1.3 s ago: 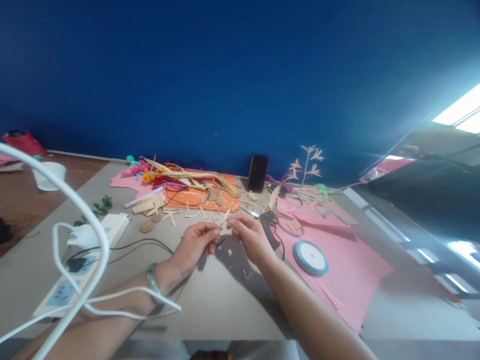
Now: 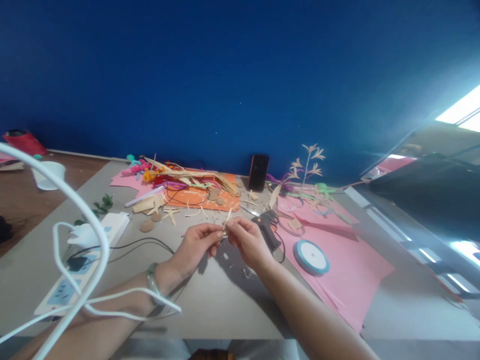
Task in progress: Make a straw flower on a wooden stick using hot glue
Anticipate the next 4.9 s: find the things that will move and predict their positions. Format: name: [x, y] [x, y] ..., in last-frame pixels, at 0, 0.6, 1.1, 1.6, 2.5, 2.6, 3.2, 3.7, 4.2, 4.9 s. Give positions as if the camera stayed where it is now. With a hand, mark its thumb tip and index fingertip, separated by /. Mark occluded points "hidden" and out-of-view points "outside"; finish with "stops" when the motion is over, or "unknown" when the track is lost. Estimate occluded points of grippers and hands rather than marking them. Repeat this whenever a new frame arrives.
left hand: [224, 232]/[225, 232] [226, 235]/[226, 222] [225, 234]/[226, 229] [225, 234]/[226, 225] [226, 235]/[226, 226] [227, 237]/[225, 224] [225, 234]/[224, 227] [225, 235]/[224, 229] stops

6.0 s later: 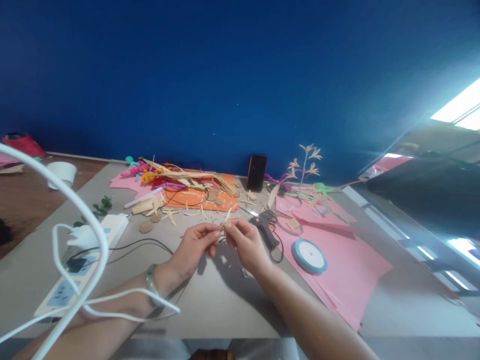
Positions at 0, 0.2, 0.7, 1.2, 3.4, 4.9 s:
small pale straw flower piece: [227, 219] [227, 218] [214, 208] [220, 213] stops
black hot glue gun: [265, 228] [265, 228] [265, 228] [265, 228] [259, 213] [238, 224]
left hand: [222, 232]/[221, 231] [221, 232]/[220, 231] [211, 220]/[209, 219] [217, 227]/[215, 225] [212, 226]/[211, 223] [215, 223]/[214, 222]
right hand: [226, 221]/[227, 234] [226, 222]/[224, 232] [251, 214]/[252, 216] [227, 225]/[225, 222] [258, 224]/[258, 225] [236, 235]/[245, 246]

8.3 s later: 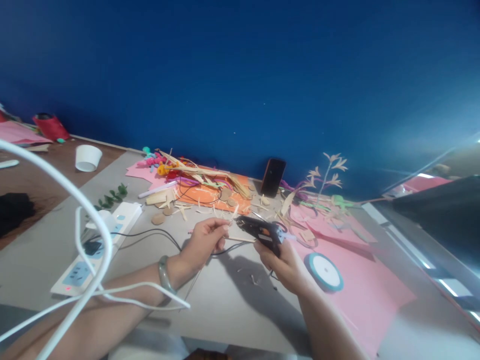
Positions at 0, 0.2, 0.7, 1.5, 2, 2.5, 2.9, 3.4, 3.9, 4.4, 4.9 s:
small pale straw flower piece: [235, 215] [235, 215] [233, 215] [232, 223] [230, 223] [229, 221] [223, 217] [231, 220] [231, 227] [228, 225] [233, 227]
black hot glue gun: [262, 232] [259, 232] [259, 232] [259, 233] [260, 233] [269, 231] [276, 230] [267, 238] [263, 238] [274, 221] [264, 241]
left hand: [231, 226]/[229, 224] [232, 226]/[229, 224] [231, 225]/[229, 223] [232, 226]/[230, 225] [229, 225]/[228, 223] [228, 223]/[227, 222] [224, 217]/[222, 217] [229, 228]/[228, 221] [230, 232]/[226, 229] [229, 226]/[223, 224] [233, 229]/[227, 228]

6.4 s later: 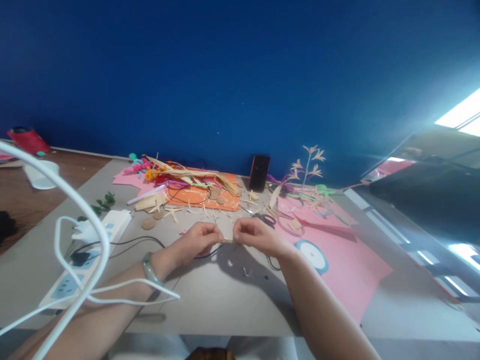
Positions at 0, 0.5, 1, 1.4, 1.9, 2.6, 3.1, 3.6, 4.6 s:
small pale straw flower piece: [228, 239] [228, 232] [229, 223] [230, 224] [230, 224] [233, 219] [231, 220] stops
left hand: [224, 237]/[220, 242] [226, 234]/[219, 239] [225, 229]/[218, 236] [226, 231]/[219, 238] [223, 230]/[219, 238] [216, 218]/[222, 224] [226, 231]/[221, 237] [226, 230]/[223, 233] [225, 231]/[222, 225]
right hand: [232, 236]/[237, 239] [235, 217]/[234, 227] [229, 228]/[230, 227] [227, 229]/[230, 230] [227, 226]/[232, 232] [235, 215]/[239, 223] [233, 217]/[235, 224] stops

